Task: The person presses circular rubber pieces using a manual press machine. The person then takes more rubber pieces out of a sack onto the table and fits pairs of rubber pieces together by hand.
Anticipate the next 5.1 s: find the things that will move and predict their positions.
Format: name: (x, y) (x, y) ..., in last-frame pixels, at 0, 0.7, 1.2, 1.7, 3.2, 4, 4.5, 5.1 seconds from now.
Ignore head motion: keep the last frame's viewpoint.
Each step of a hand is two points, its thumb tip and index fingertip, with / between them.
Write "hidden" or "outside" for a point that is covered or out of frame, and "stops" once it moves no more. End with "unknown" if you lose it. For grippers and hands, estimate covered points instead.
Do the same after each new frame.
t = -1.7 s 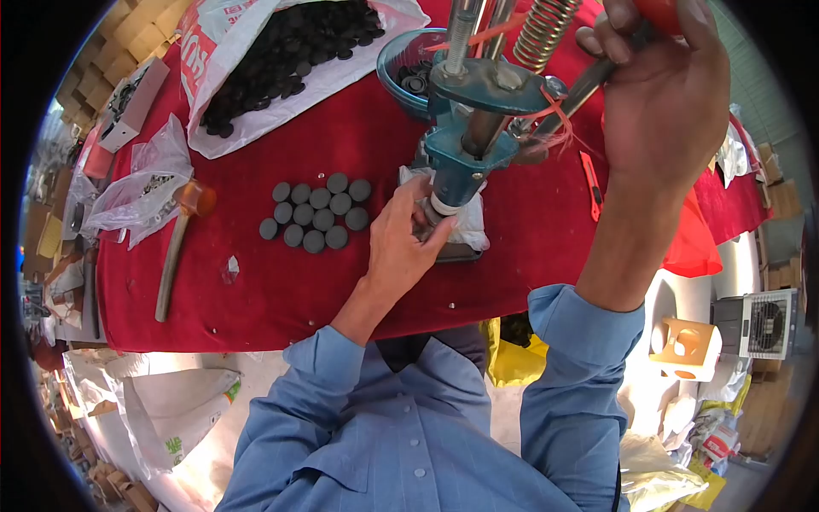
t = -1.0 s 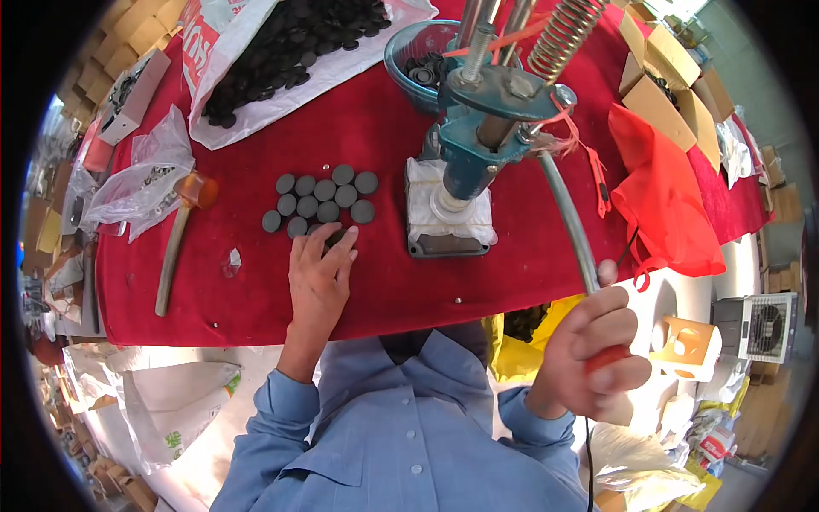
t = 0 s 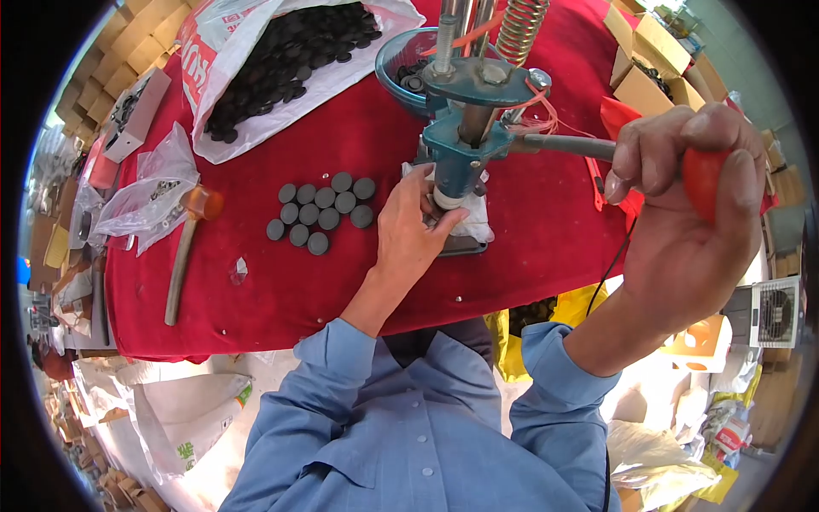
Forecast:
metal press lever with red knob: (604, 150) (559, 233) (601, 151) (579, 206) (562, 229) (610, 164) (562, 228) (607, 176)
dark round rubber piece: (436, 209) (507, 208) stops
dark round rubber piece: (361, 216) (363, 219) (438, 211) (498, 187) (498, 187) (498, 187) hidden hidden
dark round rubber piece: (346, 202) (346, 202) (346, 202) (346, 202) hidden (438, 210) hidden hidden
dark round rubber piece: (342, 182) (342, 182) (342, 182) (342, 182) (342, 182) (342, 182) (338, 179) (436, 211)
left hand: (463, 213)/(429, 165) (366, 236)/(365, 217) (446, 220)/(426, 184) (443, 212)/(424, 180) (394, 205)/(388, 183) (455, 214)/(429, 160) (353, 189)/(346, 168) (437, 225)/(423, 180)
right hand: (751, 171)/(695, 120) (586, 392)/(577, 342) (735, 160)/(682, 112) (660, 348)/(642, 289) (582, 393)/(585, 333) (733, 193)/(680, 123) (579, 388)/(582, 329) (726, 224)/(671, 142)

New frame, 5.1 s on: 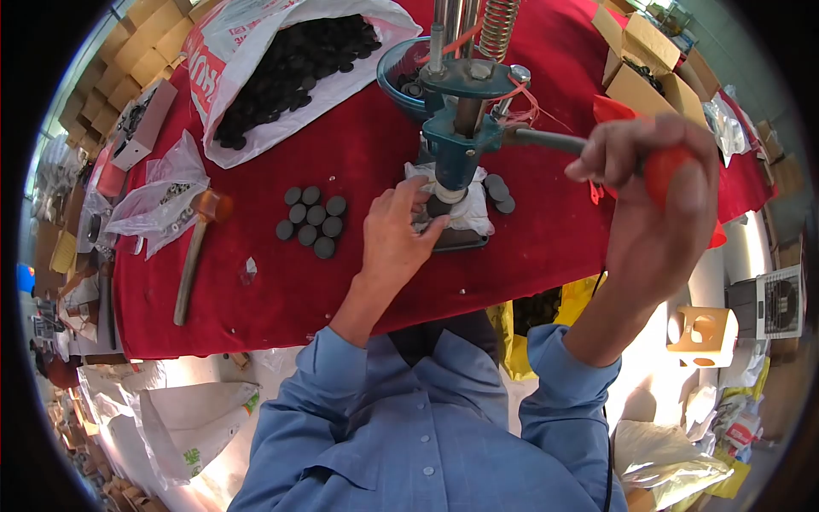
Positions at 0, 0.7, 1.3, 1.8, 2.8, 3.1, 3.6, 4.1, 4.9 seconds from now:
metal press lever with red knob: (582, 146) (550, 212) (597, 187) (586, 150) (581, 150) (582, 151) (553, 215) (580, 136) (553, 214)
dark round rubber piece: (438, 206) (478, 189) hidden hidden hidden hidden hidden hidden hidden
dark round rubber piece: (335, 205) (379, 206) (422, 209) (441, 202) hidden hidden hidden hidden hidden
dark round rubber piece: (333, 227) (333, 227) (333, 227) (333, 227) (415, 209) (441, 201) (483, 182) hidden hidden
dark round rubber piece: (324, 247) (324, 247) (324, 247) (324, 247) (324, 247) (324, 247) (324, 263) (421, 208) hidden
left hand: (439, 221)/(425, 178) (405, 203)/(390, 179) (416, 221)/(398, 177) (460, 207)/(427, 158) (428, 220)/(396, 168) (463, 202)/(425, 152) (336, 266)/(327, 249) (427, 218)/(405, 180) (325, 238)/(314, 220)
right hand: (695, 172)/(638, 113) (581, 359)/(573, 303) (646, 282)/(620, 221) (696, 182)/(641, 127) (690, 186)/(635, 137) (695, 191)/(641, 134) (581, 361)/(569, 302) (692, 123)/(627, 93) (578, 350)/(566, 297)

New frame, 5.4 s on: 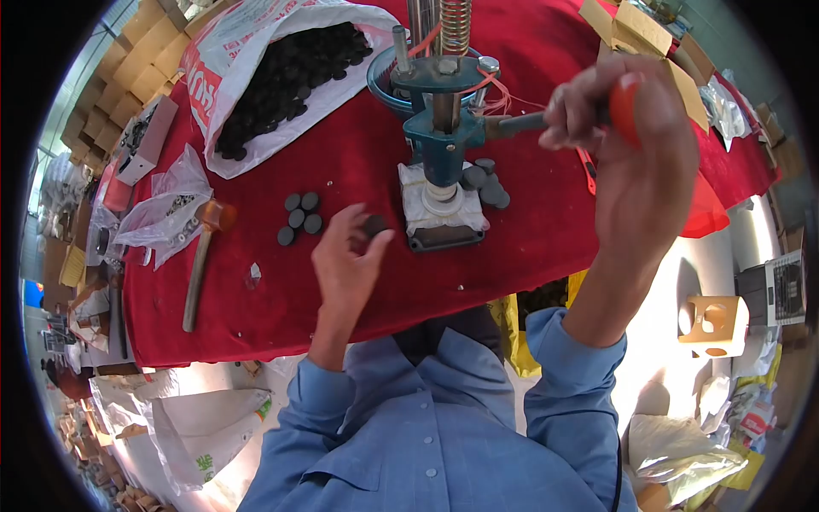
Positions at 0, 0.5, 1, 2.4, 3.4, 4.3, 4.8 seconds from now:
metal press lever with red knob: (550, 120) (551, 164) (539, 202) (535, 202) (544, 108) (534, 200) (548, 128)
dark round rubber piece: (293, 201) (293, 201) (293, 201) (306, 202) (431, 202) hidden hidden
dark round rubber piece: (310, 201) (310, 201) (310, 201) (310, 201) (310, 201) (371, 210) (430, 202)
left hand: (386, 232)/(362, 204) (439, 207)/(414, 172) (321, 236)/(313, 215) (315, 198)/(305, 177) (455, 204)/(423, 162) (387, 215)/(366, 187) (454, 204)/(422, 160)
right hand: (651, 84)/(588, 70) (636, 255)/(592, 199) (574, 349)/(557, 285) (570, 344)/(548, 290) (664, 65)/(580, 63) (570, 336)/(543, 283) (653, 124)/(585, 110)

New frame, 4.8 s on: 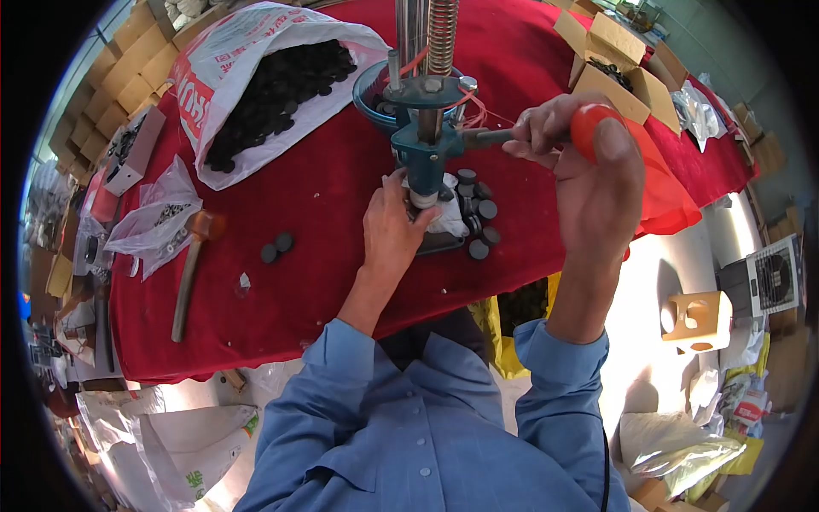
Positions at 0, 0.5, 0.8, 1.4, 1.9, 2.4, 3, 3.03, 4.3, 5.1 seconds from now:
metal press lever with red knob: (518, 134) (512, 205) (516, 197) (519, 132) (513, 199) (517, 123) (523, 158) (524, 165) (523, 143) (528, 144)
dark round rubber piece: (284, 241) (286, 247) (287, 251) (414, 209) hidden hidden hidden hidden hidden hidden
dark round rubber piece: (269, 253) (269, 253) (269, 253) (269, 253) (263, 254) (374, 225) (410, 208) (408, 208) (380, 234) (415, 214)
left hand: (435, 212)/(406, 171) (313, 241)/(303, 221) (300, 256)/(293, 233) (434, 210)/(405, 169) (281, 259)/(273, 240) (385, 232)/(361, 197) (432, 212)/(396, 170) (427, 213)/(393, 172) (374, 233)/(375, 216) (422, 227)/(402, 201)
right hand: (608, 125)/(550, 118) (547, 326)/(522, 279) (561, 314)/(532, 259) (622, 125)/(554, 122) (554, 323)/(524, 273) (612, 85)/(547, 89) (615, 216)/(555, 189) (603, 243)/(552, 206) (620, 186)/(551, 146) (629, 190)/(551, 150)

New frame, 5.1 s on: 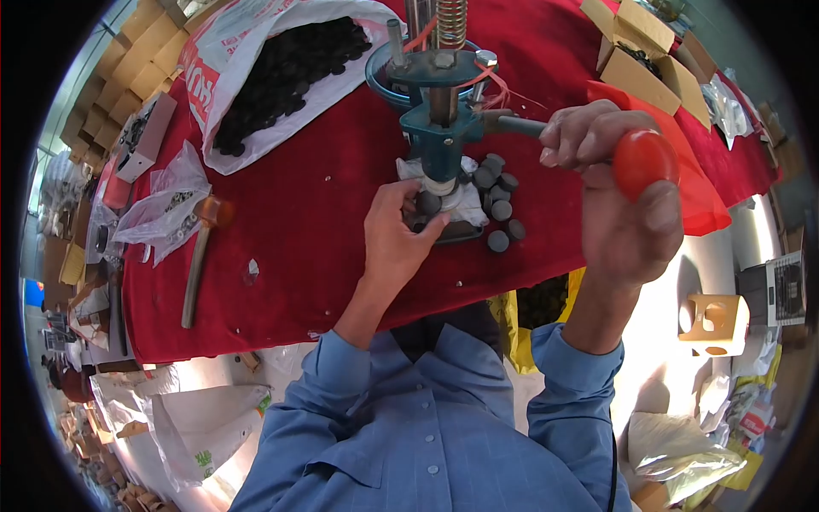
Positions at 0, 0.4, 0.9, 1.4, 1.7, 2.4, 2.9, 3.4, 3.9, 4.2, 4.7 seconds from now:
metal press lever with red knob: (557, 132) (554, 137) (548, 169) (558, 169) (549, 184) (533, 57) (528, 41) stops
dark round rubber piece: (427, 204) (421, 198) (414, 203) (433, 209) (429, 198) (356, 261) (279, 263) (287, 244) (347, 231) (365, 245) (362, 240)
left hand: (437, 215)/(417, 186) (435, 212)/(420, 187) (423, 215)/(408, 186) (431, 213)/(414, 177) (432, 208)/(414, 169) (403, 251)/(391, 208) (383, 279)/(376, 237) (345, 242)/(376, 224) (392, 251)/(406, 228) (414, 274)/(406, 235) (419, 263)/(407, 232)
right hand: (677, 202)/(584, 141) (660, 219)/(586, 148) (612, 312)/(569, 231) (611, 280)/(571, 215) (584, 317)/(556, 250) outside (508, 172)/(517, 124) (459, 190)/(462, 162) (445, 246)/(448, 221) (424, 274)/(423, 248) (428, 261)/(424, 246)

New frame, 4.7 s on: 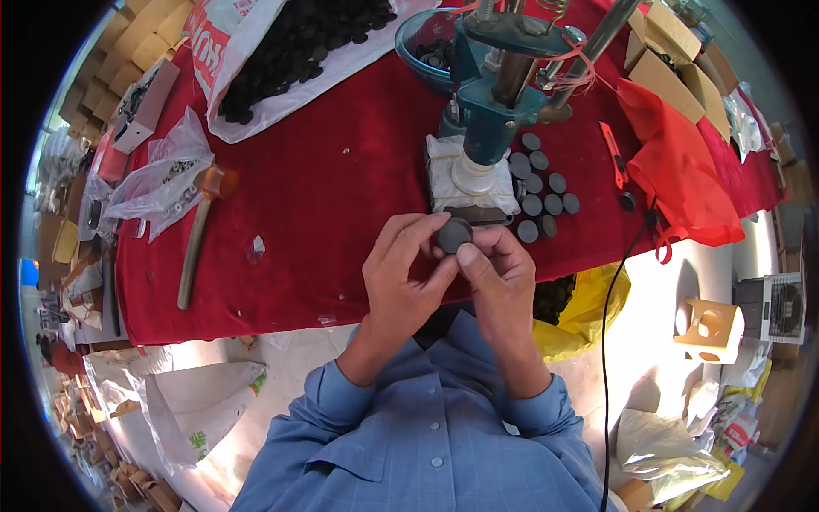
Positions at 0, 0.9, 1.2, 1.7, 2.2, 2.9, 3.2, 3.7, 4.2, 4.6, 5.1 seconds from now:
metal press lever with red knob: (601, 36) (642, 86) (593, 186) (599, 186) (601, 187) (600, 188) (600, 192) (600, 190) (608, 195) stops
dark round rubber piece: (453, 236) (456, 179) (454, 179) (454, 179) (453, 179) (449, 172) (452, 175) (473, 194) (486, 190) (485, 181) (485, 179)
left hand: (452, 251)/(444, 217) (464, 193)/(450, 167) (462, 194)/(448, 166) (461, 193)/(450, 163) (460, 196)/(452, 165) (467, 193)/(460, 158) (467, 193)/(450, 168) (485, 209)/(457, 199) (509, 194)/(458, 165) (513, 187)/(466, 148) (500, 196)/(472, 151)
right hand: (465, 250)/(460, 233) (718, 58)/(682, 23) (623, 334)/(598, 310) (622, 338)/(603, 314) (622, 335)/(604, 312) (622, 339)/(606, 310) (625, 336)/(607, 308) (624, 328)/(606, 307) (622, 340)/(601, 307) stops

